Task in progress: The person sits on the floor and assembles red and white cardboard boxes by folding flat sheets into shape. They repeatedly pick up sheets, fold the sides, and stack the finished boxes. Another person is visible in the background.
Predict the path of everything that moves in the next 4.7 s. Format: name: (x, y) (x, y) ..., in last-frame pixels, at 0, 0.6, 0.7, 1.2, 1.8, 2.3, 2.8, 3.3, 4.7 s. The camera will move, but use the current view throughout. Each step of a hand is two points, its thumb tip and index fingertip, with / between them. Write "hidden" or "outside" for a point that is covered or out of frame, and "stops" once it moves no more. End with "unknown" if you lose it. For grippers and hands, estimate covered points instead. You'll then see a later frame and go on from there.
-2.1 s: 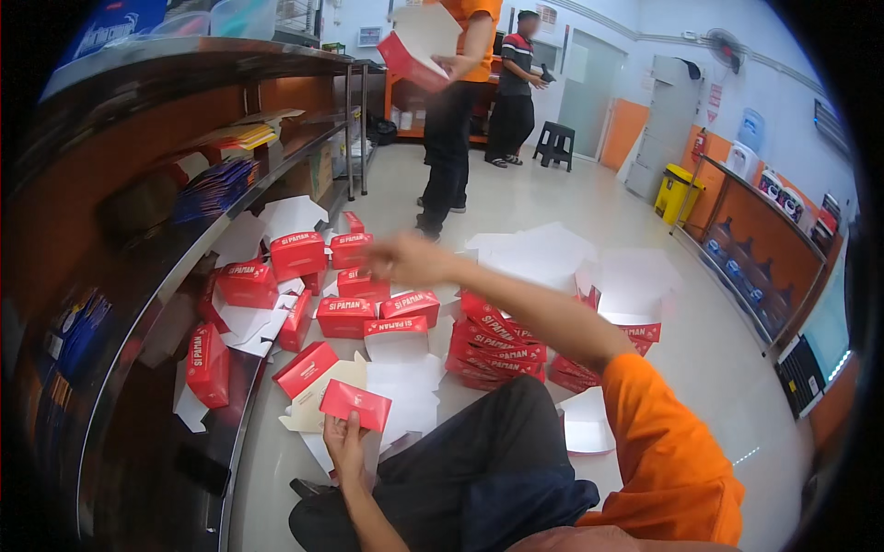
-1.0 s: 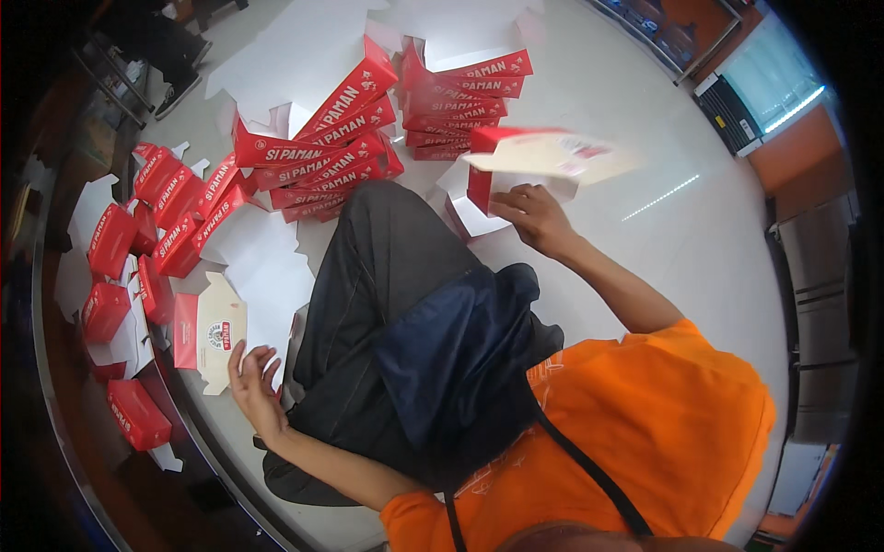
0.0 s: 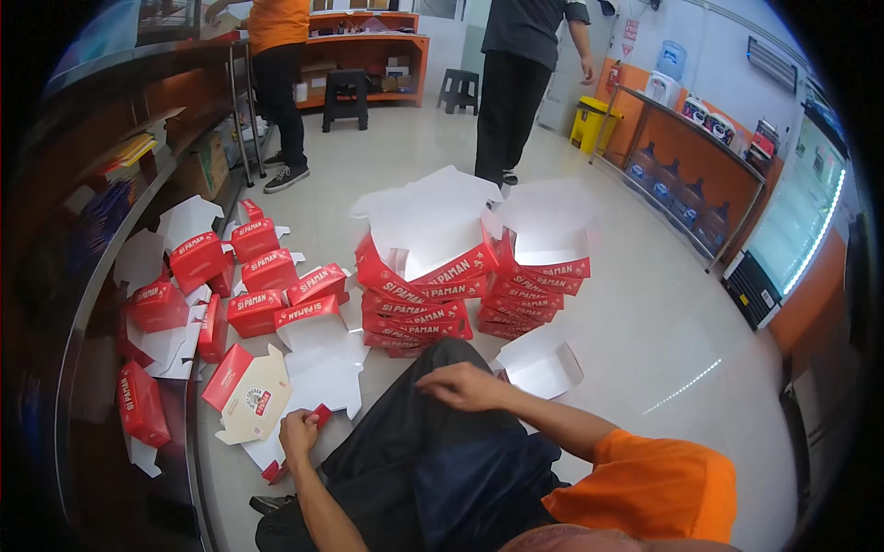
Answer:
red and white cardboard box: (301, 425) (295, 424) (298, 423) (306, 418) (301, 411) (294, 403) (364, 391) (301, 400) (299, 407)
left hand: (318, 416)/(311, 416) (290, 405)/(287, 411) (298, 403)/(295, 408) (295, 397)/(291, 400) (282, 391)/(279, 388) (250, 400)/(245, 395) (357, 394)/(355, 382) (294, 395)/(307, 389) (253, 398)/(262, 377)
right hand: (435, 389)/(420, 381) (348, 423)/(329, 396) (346, 415)/(327, 388) (339, 420)/(323, 393) (339, 423)/(324, 405) (336, 427)/(320, 408) (383, 359)/(388, 355) (293, 382)/(288, 364) (292, 385)/(283, 363)

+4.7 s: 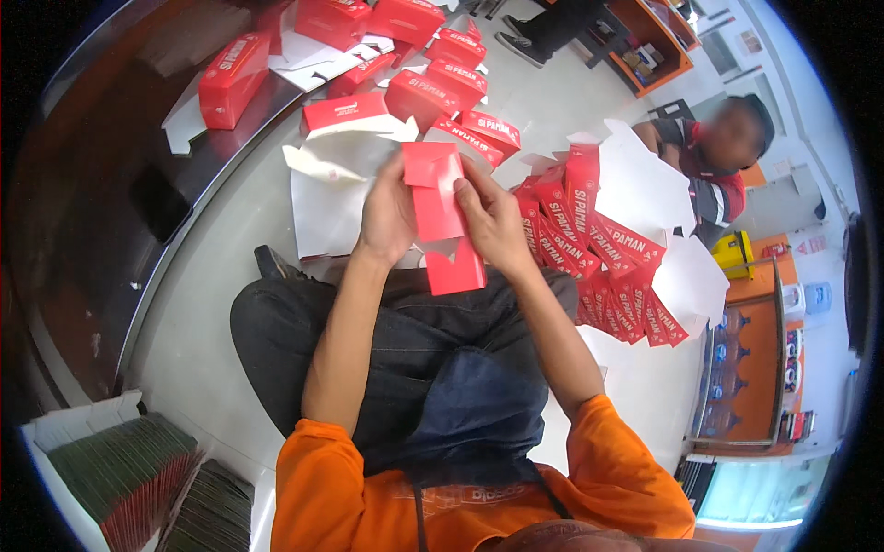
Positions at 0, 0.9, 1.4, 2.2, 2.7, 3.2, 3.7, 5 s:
red and white cardboard box: (431, 207) (420, 202) (422, 195) (414, 203) (416, 203) (417, 200) (414, 201) (480, 234)
left hand: (403, 157)/(428, 149) (409, 167)/(406, 168) (409, 171)/(410, 175) (416, 179)/(416, 184) (416, 182)/(416, 184) (420, 185)/(420, 184) (414, 187)/(415, 184) (493, 259)/(495, 226)
right hand: (455, 183)/(456, 158) (422, 251)/(439, 199) (430, 247)/(435, 206) (435, 247)/(437, 208) (437, 246)/(440, 207) (432, 247)/(438, 207) (431, 243)/(437, 205) (513, 267)/(509, 221)

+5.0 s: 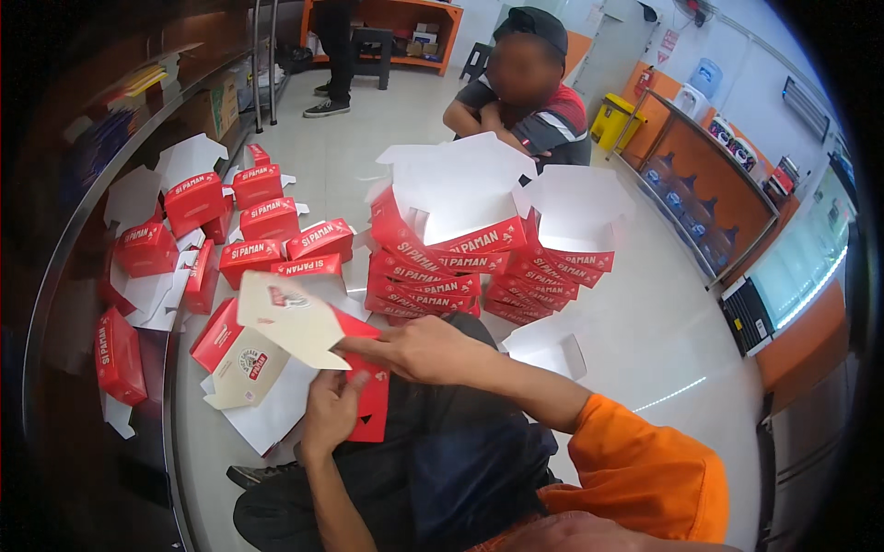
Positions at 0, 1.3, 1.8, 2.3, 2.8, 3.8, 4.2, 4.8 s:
red and white cardboard box: (338, 366) (397, 364) (394, 364) (312, 372) (297, 383) (299, 364) (279, 359) (339, 377)
left hand: (364, 375)/(349, 344) (413, 385)/(418, 373) (406, 385)/(408, 363) (294, 361)/(287, 348) (272, 367)/(269, 349) (316, 357)/(317, 340) (263, 362)/(265, 336) (355, 397)/(352, 393)
right hand: (386, 366)/(347, 340) (446, 382)/(441, 373) (439, 382)/(433, 374) (359, 430)/(326, 396) (359, 419)/(320, 407) (342, 374)/(326, 325) (344, 387)/(324, 345) (369, 376)/(352, 347)

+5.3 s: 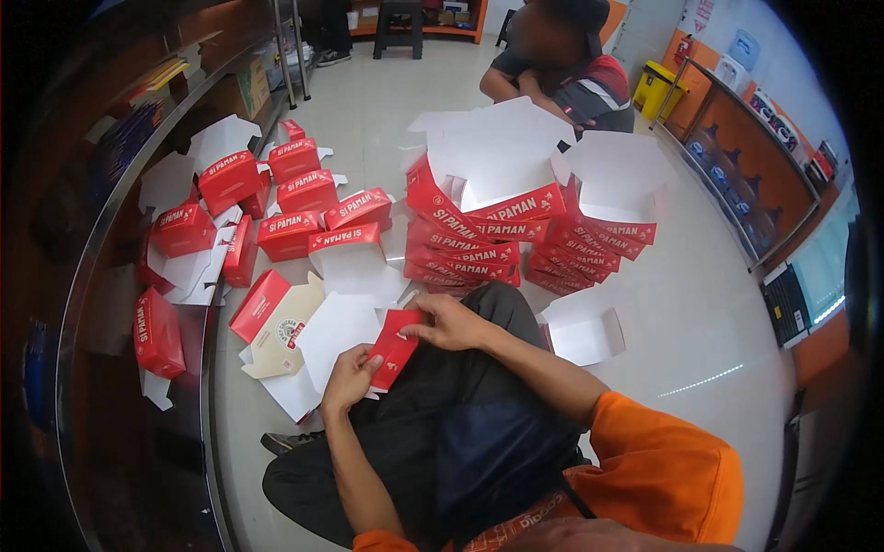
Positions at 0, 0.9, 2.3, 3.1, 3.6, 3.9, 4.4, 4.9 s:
red and white cardboard box: (373, 345) (368, 351) (348, 336) (371, 324) (503, 361) (608, 326) (586, 333) (588, 324)
red and white cardboard box sheet: (293, 392) (293, 392) (293, 392) (293, 392) (293, 392) (293, 392) (293, 392) (306, 362)
left hand: (381, 356)/(384, 351) (388, 354)/(395, 343) (345, 321)/(326, 301) (380, 378)/(387, 366) (332, 455)/(333, 443) (341, 347)/(338, 335) (355, 372)/(336, 351) (325, 357)/(322, 354)
right hand: (406, 325)/(408, 313) (407, 351)/(400, 340) (377, 361)/(356, 325) (424, 378)/(397, 277) (524, 448)/(508, 440) (593, 373)/(581, 364) (581, 366)/(575, 355) (405, 279)/(391, 228)

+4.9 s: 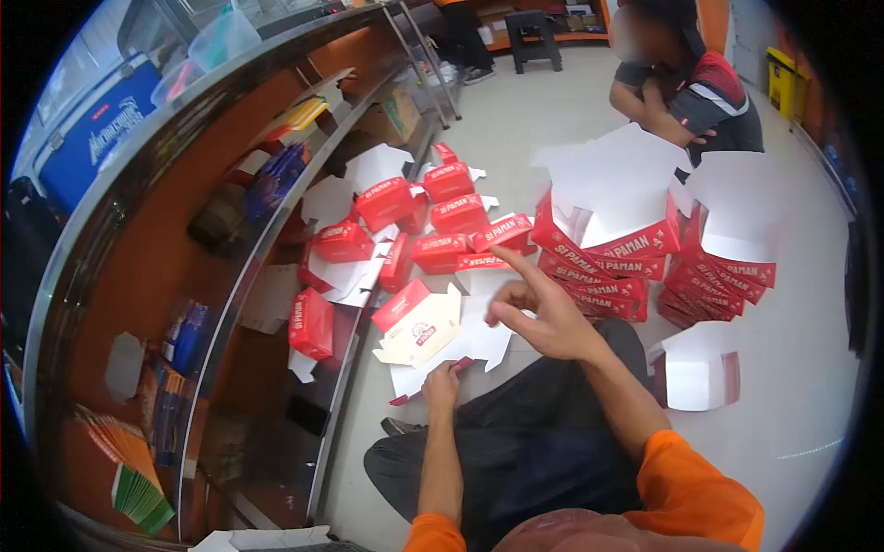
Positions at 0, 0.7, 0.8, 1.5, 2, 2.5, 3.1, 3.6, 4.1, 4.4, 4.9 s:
red and white cardboard box sheet: (439, 367) (449, 372) (451, 366) (438, 352) (418, 382) (389, 402) (382, 411) (398, 408) (410, 400) (407, 400) (393, 393)
red box with cream logo lid: (417, 323) (417, 323) (417, 323) (411, 266) (402, 299) stops
left hand: (456, 365)/(454, 363) (441, 355)/(440, 364) (433, 351)/(432, 360) (400, 313)/(393, 313) (445, 388)/(438, 379) (414, 469)/(413, 467) (425, 445)/(424, 435) (432, 435)/(436, 428) (424, 422)/(432, 419) (424, 422)/(431, 418) (467, 446)/(457, 418)
right hand: (502, 316)/(495, 271) (460, 378)/(470, 353) (462, 380)/(476, 361) (466, 395)/(473, 359) (450, 391)/(446, 368) (444, 439)/(441, 421) (446, 427)/(434, 418) (453, 425)/(442, 419) (456, 393)/(437, 375) (452, 396)/(435, 380) (466, 356)/(443, 360)

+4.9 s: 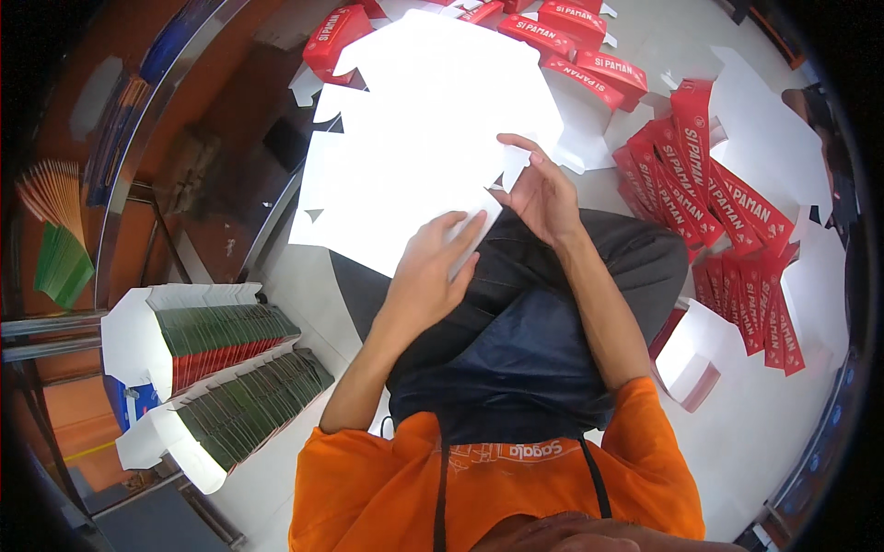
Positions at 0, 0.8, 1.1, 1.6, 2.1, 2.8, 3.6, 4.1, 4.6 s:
red and white cardboard box sheet: (414, 145) (415, 149) (410, 180) (423, 181) (419, 180) (418, 190) (427, 171) (419, 188) (390, 185)
left hand: (472, 256)/(481, 216) (485, 247)/(484, 205) (495, 223)/(475, 192) (476, 186)/(475, 185) (476, 186)/(479, 187) (468, 177)/(447, 169) (442, 233)/(447, 228) (446, 224)/(452, 222) (403, 166)/(413, 160)
right hand: (535, 151)/(500, 138) (501, 173)/(497, 147) (479, 189)/(468, 177) (483, 178)/(465, 181) (489, 180)/(473, 182) (474, 195)/(470, 173) (495, 175)/(488, 169) (478, 216)/(467, 206) (450, 255)/(447, 184)

